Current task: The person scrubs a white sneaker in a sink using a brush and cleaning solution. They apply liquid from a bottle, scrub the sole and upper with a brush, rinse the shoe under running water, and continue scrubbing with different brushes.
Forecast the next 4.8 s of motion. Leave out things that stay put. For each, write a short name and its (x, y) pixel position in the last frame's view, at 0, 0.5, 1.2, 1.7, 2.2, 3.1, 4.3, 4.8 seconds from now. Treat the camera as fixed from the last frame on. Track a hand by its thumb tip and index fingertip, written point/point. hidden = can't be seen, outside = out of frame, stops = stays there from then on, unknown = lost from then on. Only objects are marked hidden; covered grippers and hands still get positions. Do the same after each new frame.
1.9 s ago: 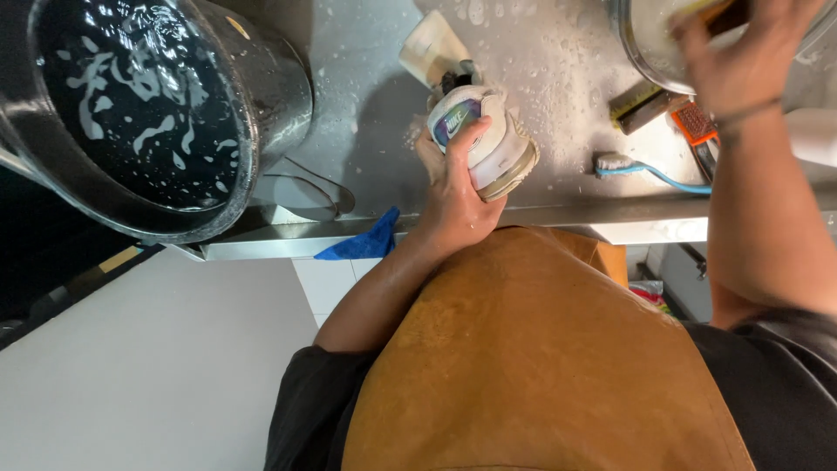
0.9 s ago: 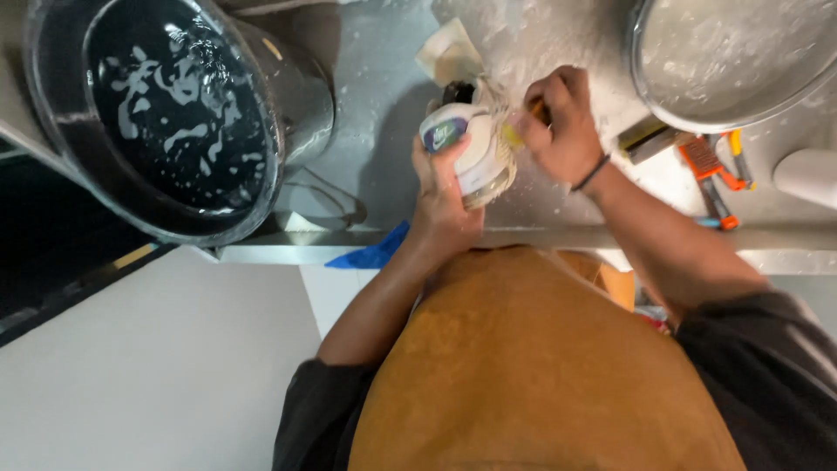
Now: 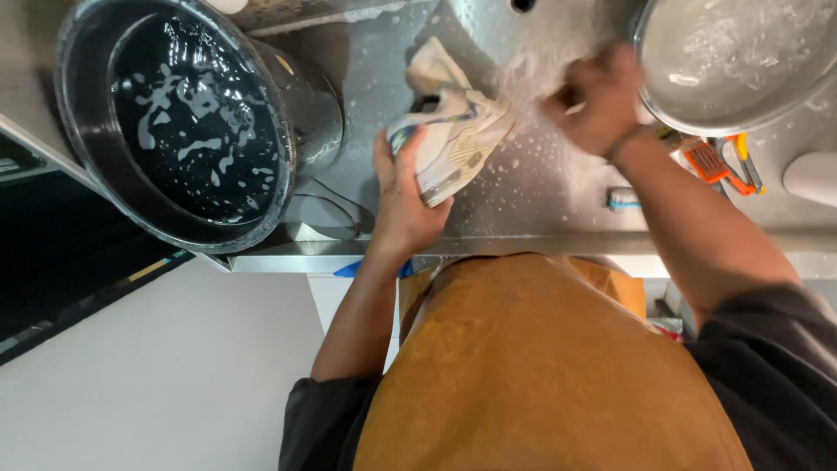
white sneaker: (455, 131) (488, 124) (499, 109) (489, 133) (505, 119) (510, 130) (458, 140) (465, 147)
wooden brush with yellow bristles: (562, 99) (575, 97) (491, 157) (569, 80) (649, 71) (563, 130) (519, 132) (537, 113)
left hand: (447, 201)/(421, 129) (481, 186)/(461, 129) (478, 182)/(482, 146) (474, 194)/(434, 136) (514, 166)/(482, 98) (534, 166)/(499, 128) (449, 199)/(443, 155) (447, 203)/(444, 158)
right hand: (543, 102)/(566, 109) (584, 86)/(584, 90) (460, 185)/(476, 162) (534, 103)/(557, 62) (671, 56)/(664, 46) (547, 127)/(573, 122) (544, 128)/(526, 137) (514, 95)/(544, 103)

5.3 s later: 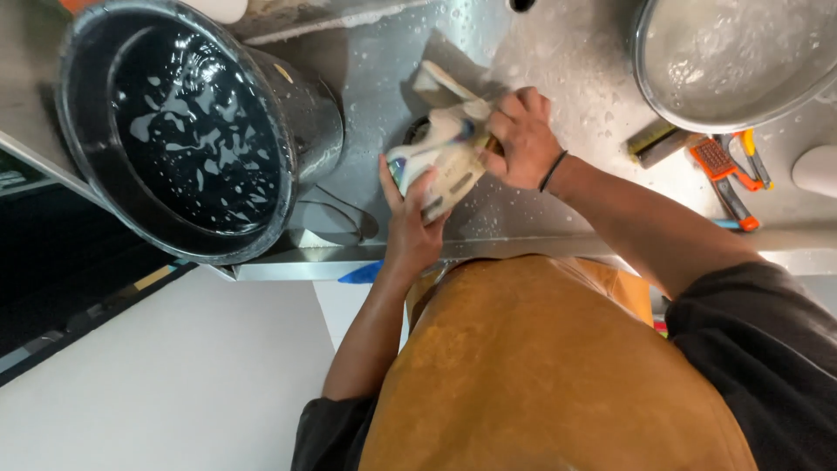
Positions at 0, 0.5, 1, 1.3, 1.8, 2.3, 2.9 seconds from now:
white sneaker: (450, 147) (450, 140) (450, 132) (450, 129) (451, 127) (476, 119) (465, 123)
wooden brush with yellow bristles: (492, 137) (511, 109) (533, 78) (533, 70) (593, 50) (533, 101) (506, 125)
left hand: (442, 207)/(431, 169) (423, 203)/(404, 176) (421, 194)/(409, 166) (417, 193)/(403, 164) (420, 193)/(404, 164) (461, 180)/(430, 132) (471, 173)/(438, 130)

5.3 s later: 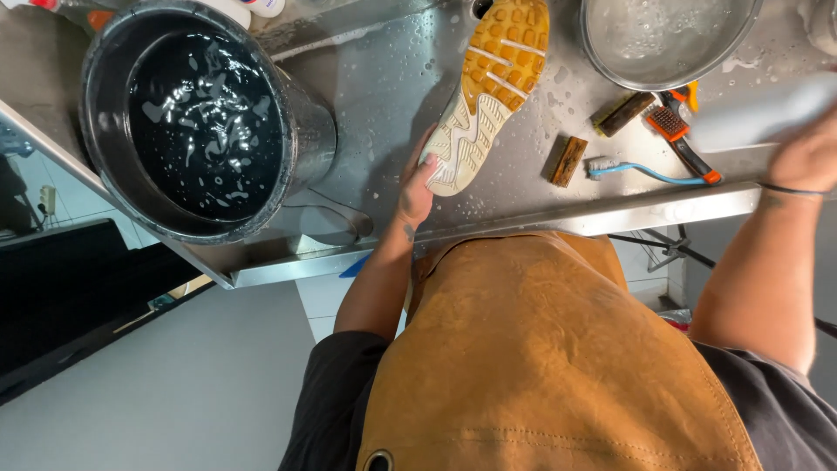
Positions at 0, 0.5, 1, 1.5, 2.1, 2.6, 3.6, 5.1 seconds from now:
white sneaker: (487, 94) (493, 90) (499, 109) (452, 139) (477, 136) (484, 121) (463, 122) (460, 131)
white spray bottle: (765, 115) (529, 182) (547, 161) (641, 133) (808, 107) (781, 104) stops
orange and black scrub brush: (680, 141) (680, 141) (680, 141) (680, 141) (680, 141) (664, 125) (539, 84) (494, 89)
left hand: (432, 153)/(437, 124) (455, 140)/(453, 117) (456, 151)/(462, 132) (405, 171)/(408, 155) (431, 144)/(436, 137) (465, 155)/(448, 115) (468, 154)/(444, 108) (473, 154)/(450, 115)
right hand: outside/(799, 67) (512, 143)/(520, 105) (536, 118)/(550, 83) (679, 116)/(756, 62) outside (675, 146)/(686, 139) (555, 93)/(559, 84) (482, 89)/(505, 105)

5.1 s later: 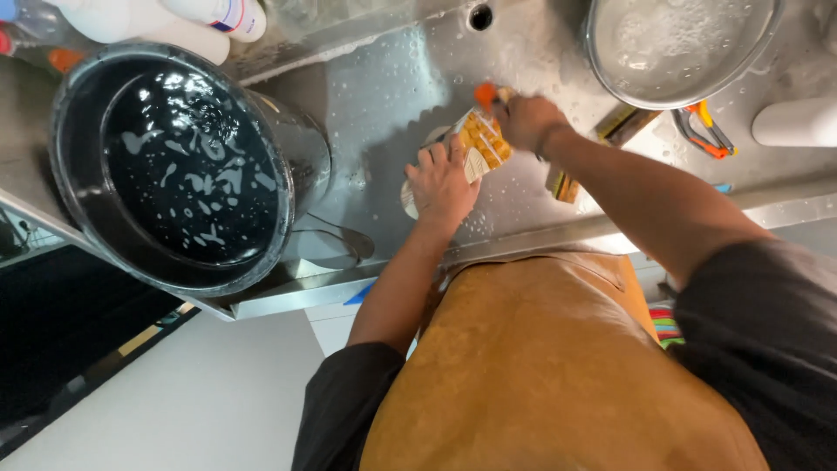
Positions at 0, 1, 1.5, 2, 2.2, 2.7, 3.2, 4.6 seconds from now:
orange and black scrub brush: (497, 99) (530, 108) (531, 121) (531, 126) (531, 122) (560, 144) (546, 143) (527, 103)
left hand: (478, 175)/(453, 135) (468, 171)/(456, 122) (463, 174)/(459, 123) (465, 176)/(461, 125) (464, 177)/(457, 124) (464, 175)/(457, 121) (488, 179)/(476, 103) (485, 174)/(474, 102)
right hand: (486, 108)/(509, 121) (518, 103)/(540, 112) (520, 127)/(543, 140) (521, 129)/(538, 140) (522, 134)/(538, 152) (555, 147)/(574, 161) (542, 142)/(550, 162) (521, 119)/(536, 139)

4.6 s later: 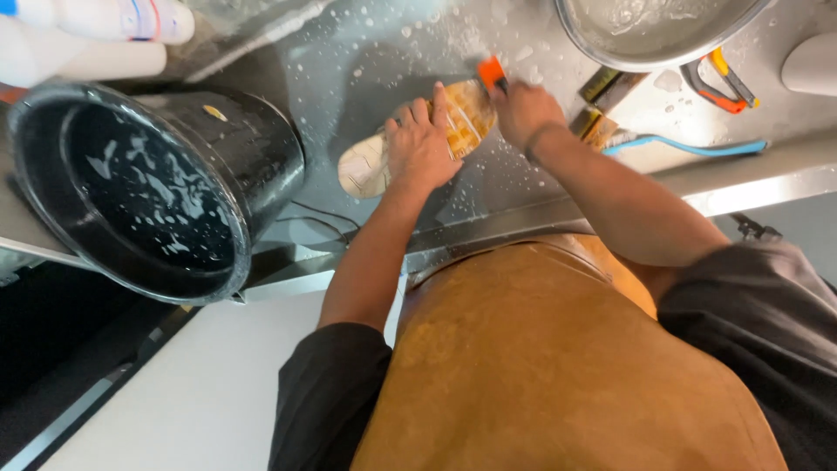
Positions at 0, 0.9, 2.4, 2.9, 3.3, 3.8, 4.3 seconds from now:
orange and black scrub brush: (498, 81) (500, 88) (486, 60) (511, 115) (501, 80) (511, 118) (486, 71)
right hand: (492, 101)/(514, 118) (492, 98)/(513, 123) (483, 77)/(501, 82) (494, 121)/(515, 137) (492, 102)/(510, 119) (493, 123)/(514, 142) (477, 95)/(498, 107)

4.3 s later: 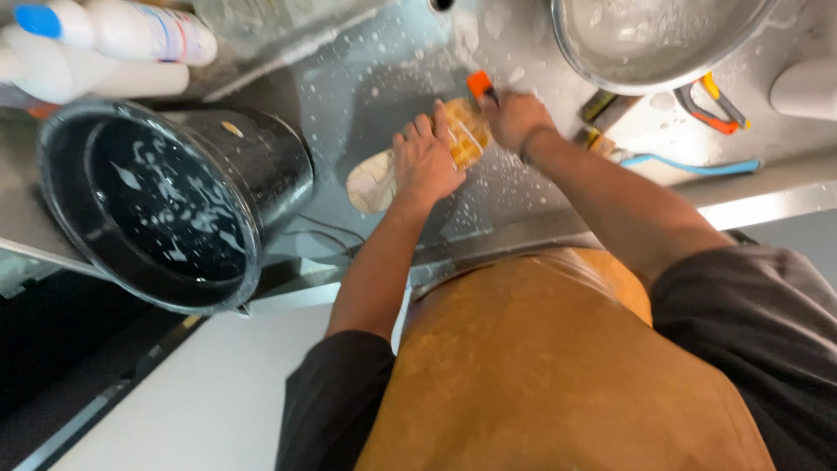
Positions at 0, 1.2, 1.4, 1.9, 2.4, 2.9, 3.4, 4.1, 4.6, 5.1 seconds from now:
white sneaker: (422, 153) (421, 155) (421, 161) (428, 164) (423, 155) (406, 149) (407, 158) stops
orange and black scrub brush: (488, 93) (504, 120) (495, 116) (499, 112) (498, 142) (543, 79) (532, 105) (504, 143) (479, 97) (495, 127)
left hand: (462, 175)/(436, 106) (457, 172)/(433, 107) (458, 173)/(433, 106) (469, 174)/(435, 120) (468, 167)/(425, 110) (452, 167)/(432, 92) (470, 162)/(444, 103) stops
right hand: (480, 115)/(500, 126) (488, 123)/(516, 131) (483, 119)/(509, 130) (489, 119)/(509, 136) (492, 136)/(509, 162) (571, 113)/(574, 104) (546, 115)/(554, 124) (493, 137)/(511, 150) (480, 112)/(493, 121) (484, 131)/(503, 135)

